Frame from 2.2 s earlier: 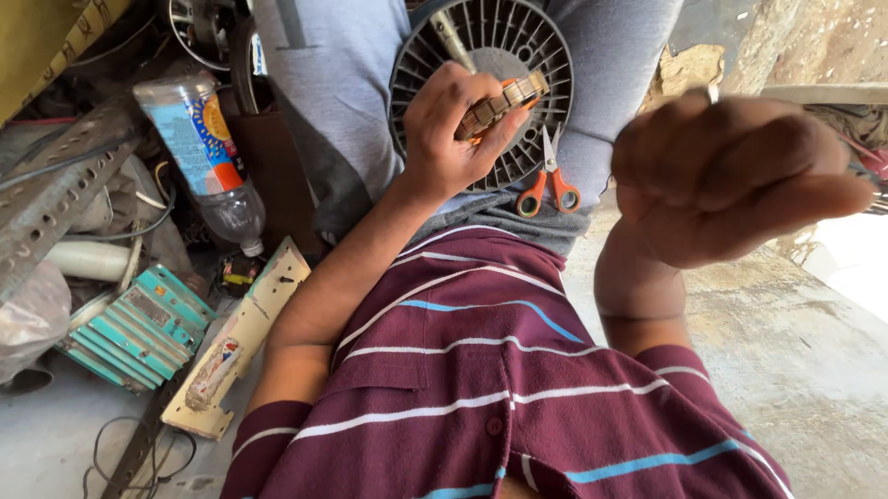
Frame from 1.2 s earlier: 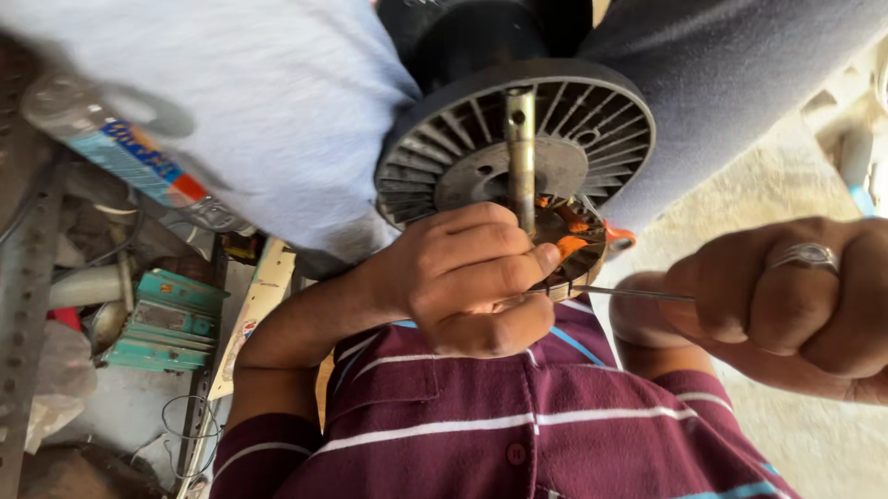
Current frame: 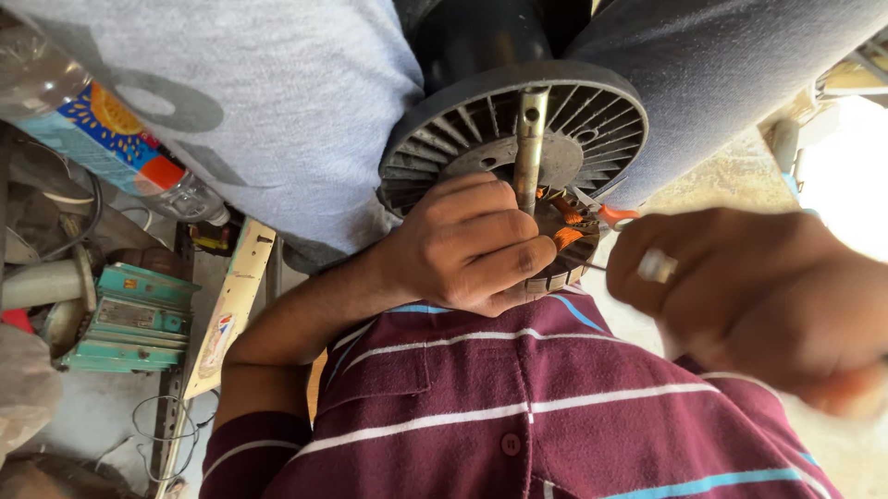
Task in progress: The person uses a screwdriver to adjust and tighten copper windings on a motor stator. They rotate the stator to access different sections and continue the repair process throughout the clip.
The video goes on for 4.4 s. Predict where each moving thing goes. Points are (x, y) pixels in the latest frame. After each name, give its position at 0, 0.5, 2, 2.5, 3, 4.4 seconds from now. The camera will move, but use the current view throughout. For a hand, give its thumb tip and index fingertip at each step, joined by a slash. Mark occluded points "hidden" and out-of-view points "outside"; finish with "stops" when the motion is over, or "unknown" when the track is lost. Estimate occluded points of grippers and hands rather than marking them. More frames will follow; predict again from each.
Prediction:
motor stator with copper windings and shaft: (538, 249) (552, 242) (573, 287) (573, 287) (573, 287) (553, 247)
blue-handled screwdriver: (735, 312) (806, 312) hidden (683, 257) hidden hidden
left hand: (568, 286)/(548, 247) (573, 339)/(559, 252) (645, 277)/(661, 279) (644, 277)/(646, 255) (640, 273)/(637, 261) (585, 308)/(561, 251)
right hand: (850, 388)/(771, 373) (819, 347)/(726, 325) (683, 125)/(652, 95) unknown

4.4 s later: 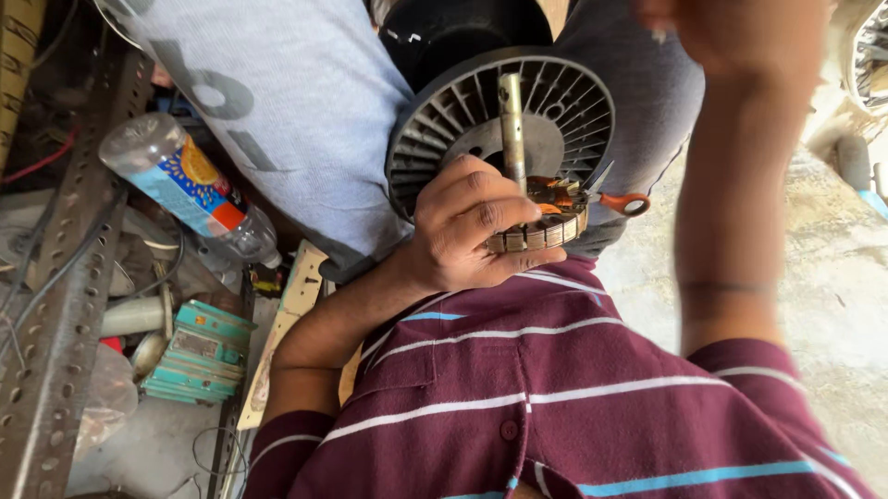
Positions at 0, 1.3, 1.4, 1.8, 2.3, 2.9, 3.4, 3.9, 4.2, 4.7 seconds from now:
motor stator with copper windings and shaft: (536, 219) (544, 217) (544, 221) (546, 219) (531, 214) (534, 222) (530, 213) (529, 220) (532, 214) (564, 295)
blue-handled screwdriver: hidden (612, 363) (609, 372) (606, 406) (590, 364) (660, 359) (604, 386) (785, 429) (767, 335) (633, 272)
left hand: (565, 265)/(535, 210) (552, 245)/(546, 214) (552, 246)/(544, 215) (548, 240)/(545, 212) (547, 241)/(528, 210) (540, 235)/(529, 218) (537, 233)/(530, 215) (531, 234)/(520, 212) (559, 229)/(536, 175) (578, 313)/(594, 377)
right hand: outside/(716, 14) (622, 465)/(611, 393) (621, 486)/(610, 394) outside/(574, 397) (615, 460)/(588, 349) (762, 490)/(664, 359) outside/(587, 357) outside/(747, 401) (776, 375)/(725, 291) (591, 280)/(595, 214)

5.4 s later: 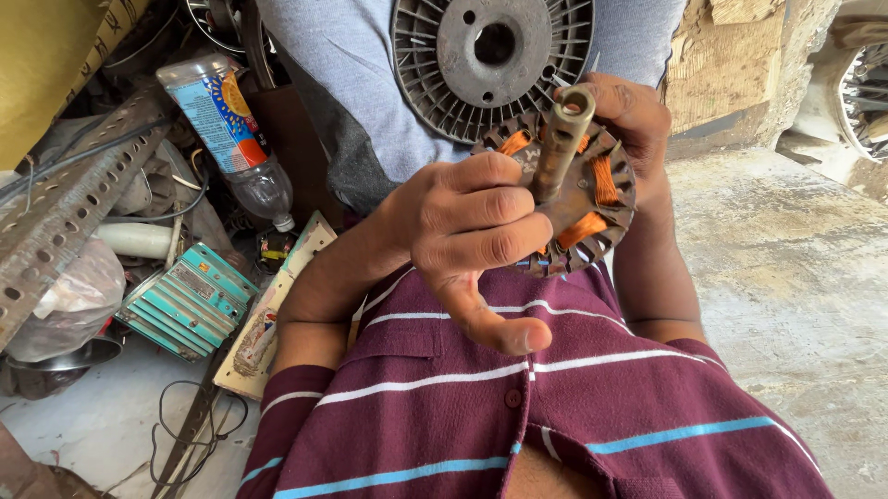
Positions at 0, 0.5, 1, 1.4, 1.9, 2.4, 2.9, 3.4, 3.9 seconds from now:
motor stator with copper windings and shaft: (555, 194) (560, 240) (524, 110) (515, 54) (505, 34) outside outside (537, 5) (538, 11)
blue-handled screwdriver: (632, 184) (654, 236) (593, 122) (572, 67) (734, 70) (757, 88) (681, 80) (659, 102) (600, 130)
left hand: (543, 329)/(549, 306) (496, 276)/(506, 265) (539, 145)/(494, 84) (526, 78)/(494, 12) (514, 66)/(488, 19) (505, 149)/(494, 100) (617, 240)/(629, 198) (539, 44)/outside (545, 36)/outside
right hand: (568, 167)/(560, 107) (586, 193)/(583, 165) (536, 135)/(547, 81) (526, 81)/(544, 36) (786, 58)/(715, 23) (806, 99)/(736, 87) (729, 103)/(698, 72) (708, 139)/(681, 107) (576, 159)/(595, 126)

